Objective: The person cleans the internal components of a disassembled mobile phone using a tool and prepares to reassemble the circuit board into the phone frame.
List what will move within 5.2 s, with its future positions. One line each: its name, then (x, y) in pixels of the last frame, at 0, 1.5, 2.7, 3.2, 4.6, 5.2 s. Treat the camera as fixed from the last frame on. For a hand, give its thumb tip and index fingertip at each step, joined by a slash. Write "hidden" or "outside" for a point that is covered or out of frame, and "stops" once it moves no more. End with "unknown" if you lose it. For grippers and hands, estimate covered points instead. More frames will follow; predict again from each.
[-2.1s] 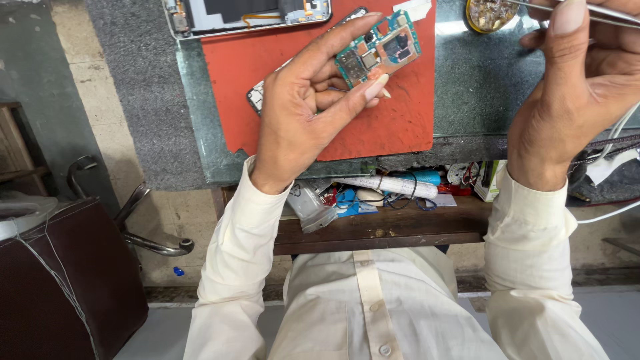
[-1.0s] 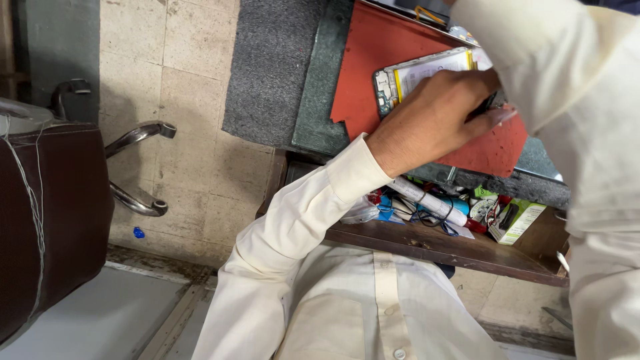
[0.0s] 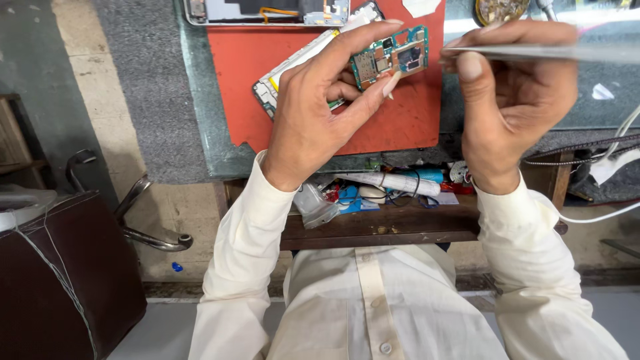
green phone circuit board: (391, 58) (396, 62) (400, 64) (421, 62) (390, 66) (390, 66)
metal tweezers: (545, 52) (493, 41) (544, 57) (499, 78) (479, 90) (477, 90)
left hand: (391, 83)/(392, 23) (394, 80)/(400, 37) (384, 67)/(383, 32) (413, 86)/(399, 29) (370, 58)/(373, 32) (370, 59)/(373, 33)
right hand: (468, 55)/(494, 36) (453, 48)/(453, 51) (493, 52)/(496, 44) (443, 61)/(465, 37) (446, 70)/(454, 63) (442, 72)/(451, 66)

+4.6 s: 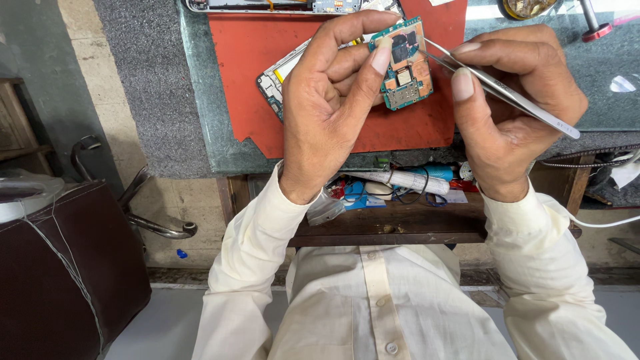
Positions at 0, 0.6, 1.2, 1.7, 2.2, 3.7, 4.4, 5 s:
metal tweezers: (500, 90) (497, 89) (487, 95) (475, 106) (468, 107) stops
right hand: (464, 67)/(472, 60) (460, 70)/(470, 63) (452, 75)/(462, 68) (440, 76)/(446, 76) (434, 75)/(439, 67) (436, 73)/(440, 62) (432, 77)/(434, 63) (436, 75)/(439, 64)

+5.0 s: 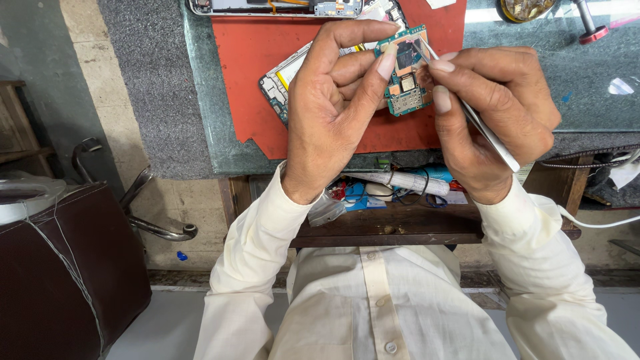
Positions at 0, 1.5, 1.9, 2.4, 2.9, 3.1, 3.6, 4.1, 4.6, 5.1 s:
green phone circuit board: (406, 71) (406, 70) (407, 71) (407, 71) (405, 70) (406, 70) (404, 67) (394, 79) (392, 77) (398, 70)
metal tweezers: (468, 108) (470, 108) (470, 108) (465, 109) (472, 109) (472, 109) (498, 91) (492, 9) (520, 39) (496, 98)
left hand: (388, 63)/(385, 40) (386, 63)/(384, 40) (389, 63)/(386, 40) (387, 63)/(385, 40) (386, 62)/(384, 39) (386, 63)/(384, 40) (383, 63)/(381, 42) (375, 68)/(371, 26) (374, 66)/(366, 30) (374, 72)/(358, 25)
right hand: (435, 78)/(438, 67) (439, 80)/(441, 70) (437, 79)/(440, 69) (436, 81)/(439, 73) (442, 79)/(446, 72) (442, 78)/(445, 72) (476, 71)/(494, 44) outside (499, 31)/(504, 21) (484, 90)/(486, 54)

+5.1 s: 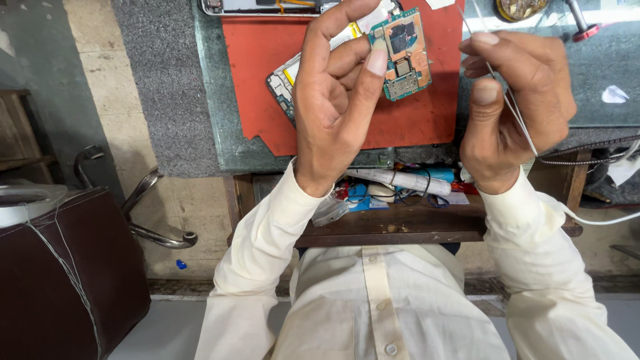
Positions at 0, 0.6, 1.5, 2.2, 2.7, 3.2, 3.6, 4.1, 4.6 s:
green phone circuit board: (402, 55) (401, 52) (410, 71) (409, 84) stops
metal tweezers: (497, 80) (544, 66) (543, 72) (519, 96) (502, 100) (494, 110) (492, 109) (502, 99) (504, 97)
left hand: (380, 57)/(364, 13) (400, 83)/(360, 18) (412, 86)/(397, 40) (417, 89)/(402, 44) stops
right hand: (485, 71)/(486, 39) (500, 57)/(501, 46) (492, 82)/(521, 64) (457, 78)/(514, 71) (450, 85)/(502, 75) (444, 84)/(494, 80) (442, 84)/(493, 81) (450, 84)/(499, 75) (453, 82)/(503, 72)

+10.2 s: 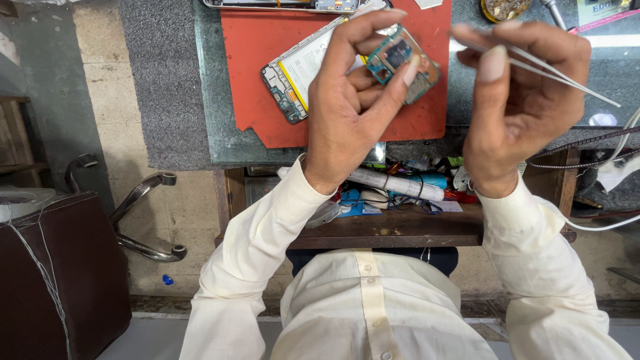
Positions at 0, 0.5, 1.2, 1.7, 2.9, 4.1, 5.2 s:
green phone circuit board: (403, 65) (392, 56) (389, 35) (393, 34) (403, 42) stops
metal tweezers: (535, 66) (501, 14) (487, 15) (508, 48) (457, 89) stops
left hand: (408, 73)/(390, 25) (396, 63)/(366, 10) (397, 67)/(364, 9) (394, 67)/(365, 13) (405, 75)/(382, 26) stops
right hand: (490, 50)/(507, 36) (472, 1)/outside (470, 3)/outside (481, 39)/(484, 25) (435, 69)/(446, 54) (432, 68)/(442, 51) (433, 65)/(441, 52)

